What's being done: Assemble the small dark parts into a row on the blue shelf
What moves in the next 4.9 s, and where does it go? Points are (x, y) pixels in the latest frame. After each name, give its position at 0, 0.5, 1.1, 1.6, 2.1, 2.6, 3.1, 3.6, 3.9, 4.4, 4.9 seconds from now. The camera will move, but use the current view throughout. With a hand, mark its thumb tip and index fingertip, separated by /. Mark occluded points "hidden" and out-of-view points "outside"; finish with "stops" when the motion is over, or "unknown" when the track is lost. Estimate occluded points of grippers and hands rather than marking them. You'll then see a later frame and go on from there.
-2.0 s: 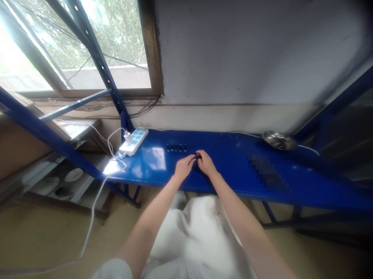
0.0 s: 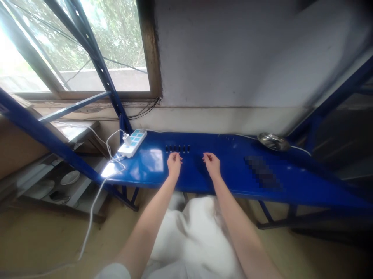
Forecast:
small dark cylindrical part: (188, 148) (188, 148) (188, 148) (188, 148) (190, 150) (191, 147) (191, 150) (193, 148) stops
left hand: (178, 154)/(179, 155) (178, 154)/(180, 157) (178, 155)/(180, 157) (178, 156)/(180, 157) (178, 155)/(181, 158) (180, 155)/(182, 158) (188, 152)/(190, 148) (187, 150)/(188, 147) (188, 147)/(189, 145) (191, 138)/(187, 150) (191, 141)/(188, 147)
right hand: (204, 155)/(203, 154) (205, 156)/(204, 157) (204, 156)/(204, 157) (199, 156)/(199, 154) (187, 153)/(189, 151) (189, 150)/(188, 149) (194, 151)/(189, 149) (197, 142)/(196, 151) (199, 140)/(200, 152) (201, 138)/(203, 150) (197, 147)/(197, 146)

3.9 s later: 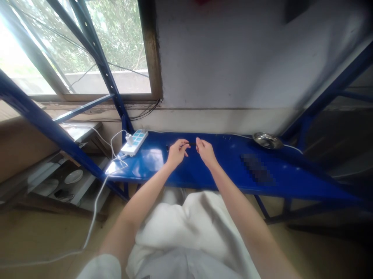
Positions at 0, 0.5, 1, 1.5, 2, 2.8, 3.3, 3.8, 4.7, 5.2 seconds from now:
small dark cylindrical part: (193, 145) (193, 142) (192, 143) (195, 139) (192, 141) (214, 140) (207, 140) stops
left hand: (187, 144)/(188, 143) (190, 137)/(186, 147) (190, 139)/(187, 145) (188, 142)/(186, 143) (191, 141)/(190, 143) (187, 153)/(189, 155) (184, 154)/(186, 157) stops
right hand: (197, 138)/(198, 149) (198, 136)/(200, 147) (195, 145)/(195, 144) (197, 143)/(197, 143) (190, 145)/(190, 147) (208, 142)/(209, 143) (204, 142)/(205, 142) (205, 142)/(205, 142) (206, 145)/(205, 142) (182, 152)/(183, 150)

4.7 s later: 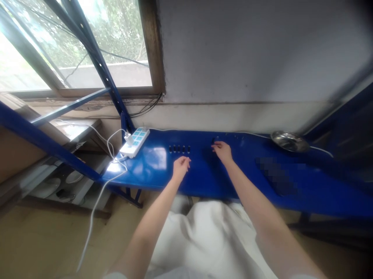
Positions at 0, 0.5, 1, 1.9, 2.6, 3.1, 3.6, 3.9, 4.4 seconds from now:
small dark cylindrical part: (189, 148) (190, 151) (190, 151) (201, 149) (208, 136) (209, 135) (206, 137) (208, 134) (206, 137)
left hand: (188, 158)/(191, 162) (188, 160)/(190, 163) (183, 158)/(185, 159) (195, 150)/(197, 148) (202, 136)/(201, 134) (201, 128)/(198, 141) (199, 127)/(195, 141) (204, 136)/(201, 128) (200, 132)/(199, 142)
right hand: (214, 146)/(214, 143) (187, 154)/(188, 151) (192, 153)/(188, 150) (207, 137)/(206, 150) (218, 119)/(216, 140) (217, 117)/(216, 139) (213, 121)/(217, 142) (216, 118)/(217, 137) (213, 120)/(214, 140)

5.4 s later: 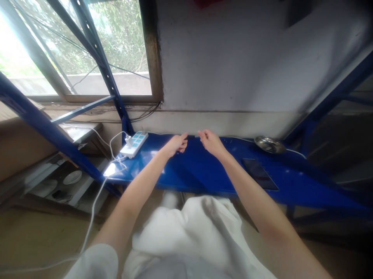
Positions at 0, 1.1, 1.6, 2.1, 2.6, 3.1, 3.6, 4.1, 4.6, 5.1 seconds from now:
small dark cylindrical part: (194, 136) (192, 139) (207, 141) stops
small dark cylindrical part: hidden hidden (178, 148) (178, 148) (178, 148) (178, 148) (178, 148) (178, 148) (180, 149) (195, 138)
left hand: (189, 133)/(182, 142) (192, 140)/(189, 143) (185, 150)/(185, 156) (181, 157)/(182, 162) (181, 157)/(182, 163) (181, 157)/(182, 162) (181, 157)/(182, 163) (182, 157)/(178, 146) (180, 151)/(181, 148) (192, 137)/(193, 135)
right hand: (198, 132)/(202, 140) (190, 145)/(190, 146) (202, 143)/(203, 145) (208, 148)/(209, 149) (205, 146)/(205, 147) (206, 148)/(206, 148) (207, 149)/(207, 148) (208, 149)/(209, 148) (198, 148)/(197, 146) (204, 132)/(199, 146)

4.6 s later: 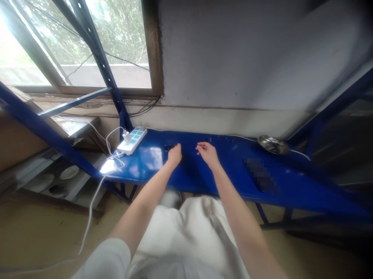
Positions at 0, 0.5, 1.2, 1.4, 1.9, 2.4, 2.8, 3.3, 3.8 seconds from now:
small dark cylindrical part: (180, 147) (196, 137) (199, 140) (207, 139) (190, 139) (195, 140) (202, 139) (210, 144) (210, 144)
left hand: (180, 149)/(181, 146) (193, 135)/(194, 134) (185, 134)/(186, 139) (183, 134)/(184, 140) (189, 138)/(190, 142) (192, 139)/(194, 143) (185, 140)/(188, 138) (180, 155)/(182, 159) (180, 156)/(183, 160)
right hand: (199, 147)/(197, 145) (207, 130)/(200, 146) (205, 135)/(200, 144) (209, 135)/(203, 138) (191, 144)/(190, 145) (190, 146)/(189, 146) (194, 141)/(196, 143) (209, 148)/(210, 149) (206, 147)/(206, 148)

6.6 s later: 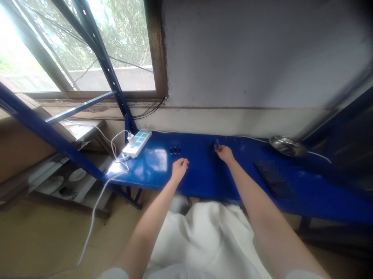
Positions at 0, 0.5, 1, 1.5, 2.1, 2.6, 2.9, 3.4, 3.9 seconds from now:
small dark cylindrical part: (180, 150) (180, 150) (179, 150) (180, 148) (202, 141) (200, 142) (198, 141) (202, 139) (199, 144)
left hand: (186, 160)/(189, 164) (186, 159)/(189, 163) (183, 157)/(179, 146) (182, 153)/(180, 145) (199, 141)/(202, 139) (195, 137)/(196, 144) (192, 138)/(192, 146) (193, 139)/(191, 145) (197, 144)/(198, 146)
right hand: (217, 150)/(217, 150) (215, 150)/(216, 151) (214, 153)/(217, 151) (214, 153)/(212, 152) (215, 138)/(207, 149) unknown

